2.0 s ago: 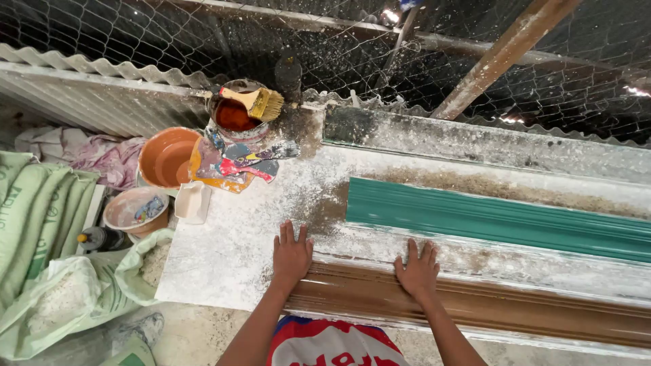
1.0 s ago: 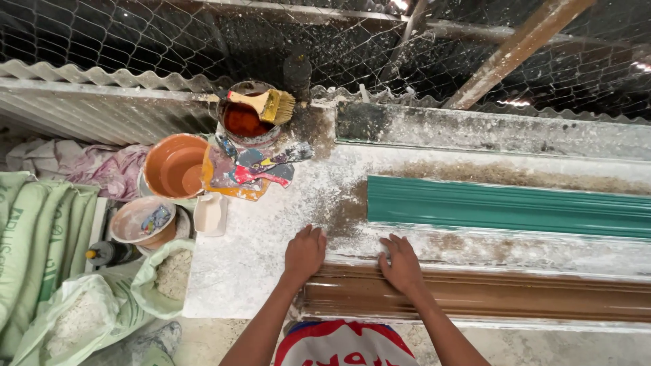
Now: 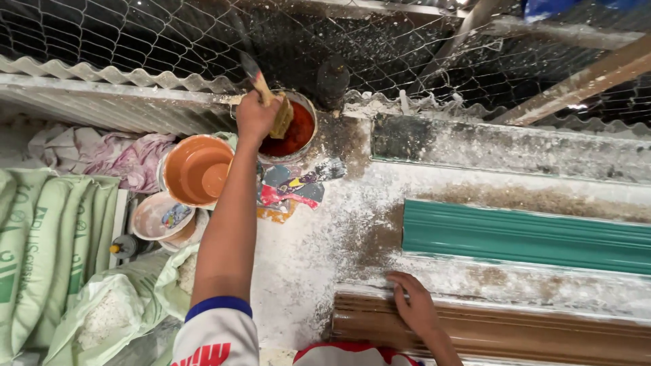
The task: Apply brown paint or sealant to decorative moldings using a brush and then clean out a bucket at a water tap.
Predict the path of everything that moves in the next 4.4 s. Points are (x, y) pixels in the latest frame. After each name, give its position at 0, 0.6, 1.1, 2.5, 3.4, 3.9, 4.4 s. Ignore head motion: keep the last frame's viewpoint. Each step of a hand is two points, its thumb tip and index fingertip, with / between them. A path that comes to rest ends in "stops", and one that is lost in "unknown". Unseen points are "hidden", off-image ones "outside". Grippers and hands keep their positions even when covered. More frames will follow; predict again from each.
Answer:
wooden-handled yellow paintbrush: (269, 99) (273, 96) (275, 118) outside outside outside outside
left hand: (279, 96)/(272, 98) (283, 106)/(275, 90) (285, 131)/(284, 121) outside outside outside outside
right hand: (397, 287)/(389, 276) (395, 284)/(386, 273) (403, 283)/(398, 273) outside outside outside outside

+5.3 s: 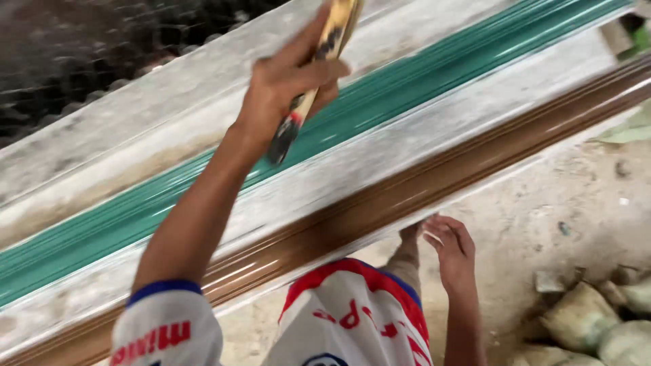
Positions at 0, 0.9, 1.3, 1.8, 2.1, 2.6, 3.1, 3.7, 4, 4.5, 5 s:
wooden-handled yellow paintbrush: (328, 46) outside outside outside outside outside outside outside outside (143, 342) (278, 274)
left hand: (329, 97)/(339, 85) outside outside outside outside outside outside outside outside (136, 355)/(137, 338) (276, 286)/(271, 269)
right hand: (444, 227)/(438, 219) outside outside outside outside outside/(123, 361) outside outside outside outside/(165, 356) (278, 348)/(281, 329)

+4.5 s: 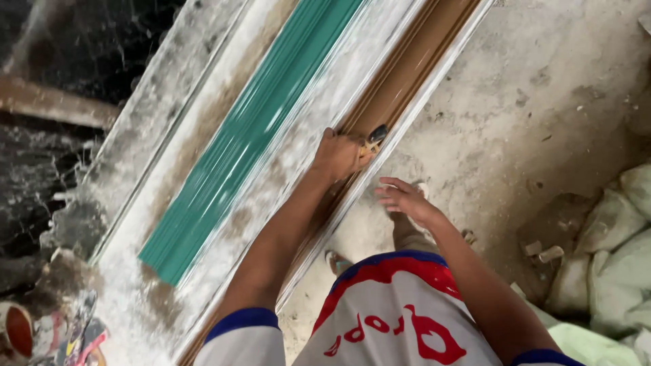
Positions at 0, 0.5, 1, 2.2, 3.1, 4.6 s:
wooden-handled yellow paintbrush: (368, 147) (457, 12) outside outside outside (313, 181)
left hand: (371, 157)/(357, 155) (463, 21)/(445, 19) outside outside outside (317, 174)/(295, 186)
right hand: (387, 189)/(380, 180) (493, 87)/(478, 84) outside outside outside (374, 139)/(372, 147)

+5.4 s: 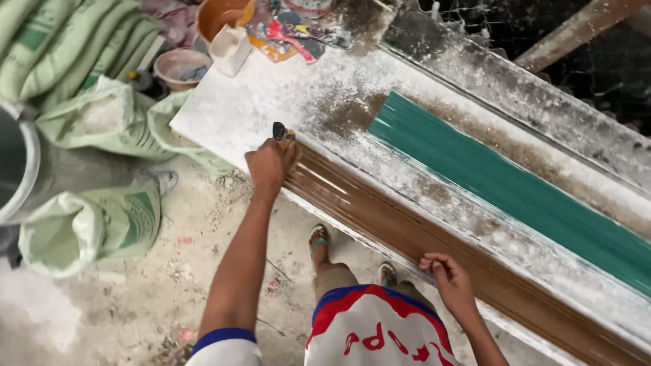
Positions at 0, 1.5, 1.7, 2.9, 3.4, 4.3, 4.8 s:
wooden-handled yellow paintbrush: (285, 142) (628, 337) outside outside outside outside outside
left hand: (295, 147)/(280, 156) (647, 353)/(628, 338) outside outside outside outside outside
right hand: (436, 262)/(427, 257) outside outside outside outside outside outside

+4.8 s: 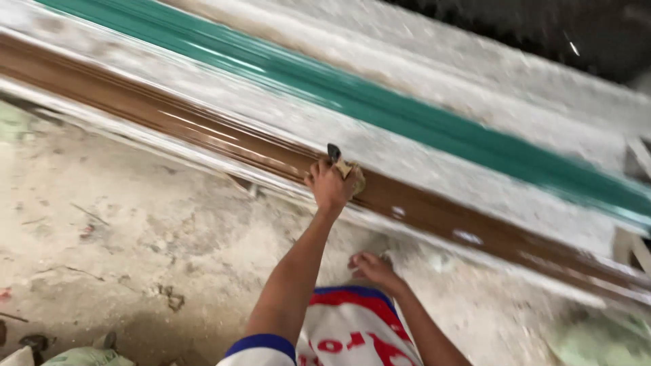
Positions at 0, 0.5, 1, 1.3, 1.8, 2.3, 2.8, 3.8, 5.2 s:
wooden-handled yellow paintbrush: (344, 169) (191, 120) (57, 68) outside outside outside outside (258, 78) (536, 184)
left hand: (357, 170)/(341, 165) (199, 118)/(183, 115) (66, 66)/(52, 74) outside outside outside outside (246, 83)/(261, 77) (530, 190)/(527, 179)
right hand: (357, 258)/(352, 261) (247, 203)/(246, 211) (142, 111)/(144, 120) (121, 68)/(130, 73) (190, 99)/(217, 108) (184, 100)/(216, 105) (184, 99)/(213, 106) (165, 83)/(181, 86) (527, 252)/(526, 252)

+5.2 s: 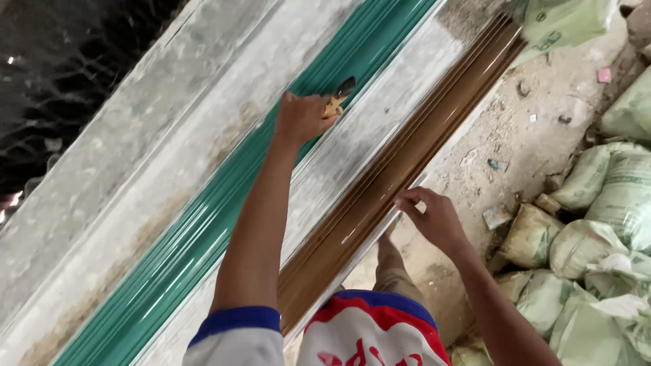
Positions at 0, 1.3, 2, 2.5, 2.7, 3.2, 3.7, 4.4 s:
wooden-handled yellow paintbrush: (334, 105) outside (167, 228) outside outside outside outside outside
left hand: (337, 117)/(323, 109) outside (181, 234)/(166, 230) outside outside outside outside outside
right hand: (401, 200)/(400, 194) (396, 69)/(424, 35) (379, 139)/(386, 114) (180, 353)/(177, 336) outside outside outside/(155, 360) outside

